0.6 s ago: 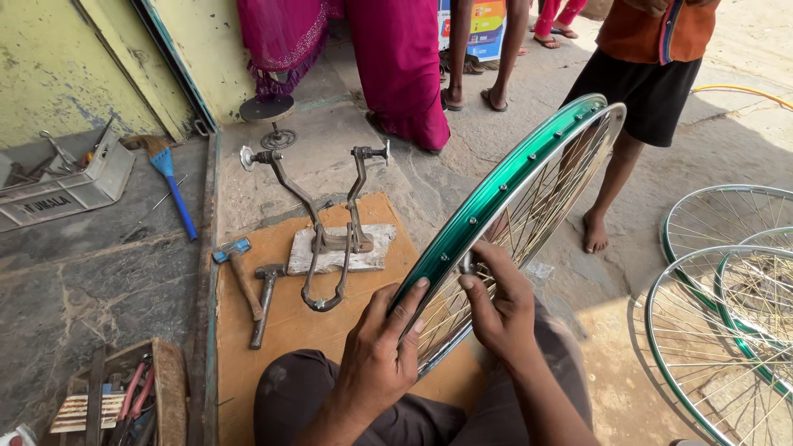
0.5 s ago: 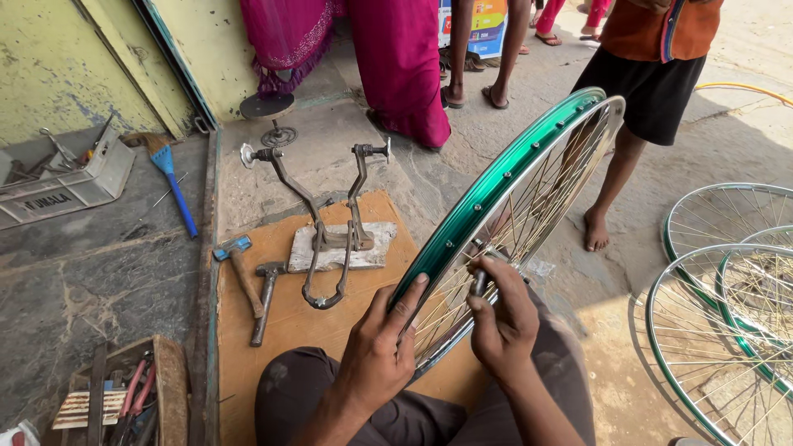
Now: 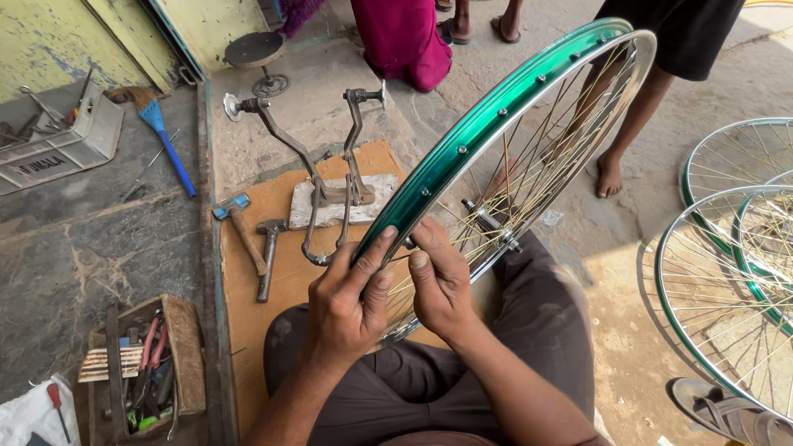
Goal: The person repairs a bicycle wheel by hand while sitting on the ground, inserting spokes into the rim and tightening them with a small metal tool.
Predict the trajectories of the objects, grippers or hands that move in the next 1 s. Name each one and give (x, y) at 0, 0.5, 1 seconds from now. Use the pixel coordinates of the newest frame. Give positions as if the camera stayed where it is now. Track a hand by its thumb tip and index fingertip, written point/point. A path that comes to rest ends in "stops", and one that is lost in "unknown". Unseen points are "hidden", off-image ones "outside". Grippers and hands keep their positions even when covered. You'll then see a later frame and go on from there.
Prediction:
left hand: (393, 271)/(393, 228) (404, 282)/(403, 238) (425, 282)/(424, 237)
right hand: (424, 251)/(411, 230) (435, 245)/(409, 225) (411, 236)/(423, 206)

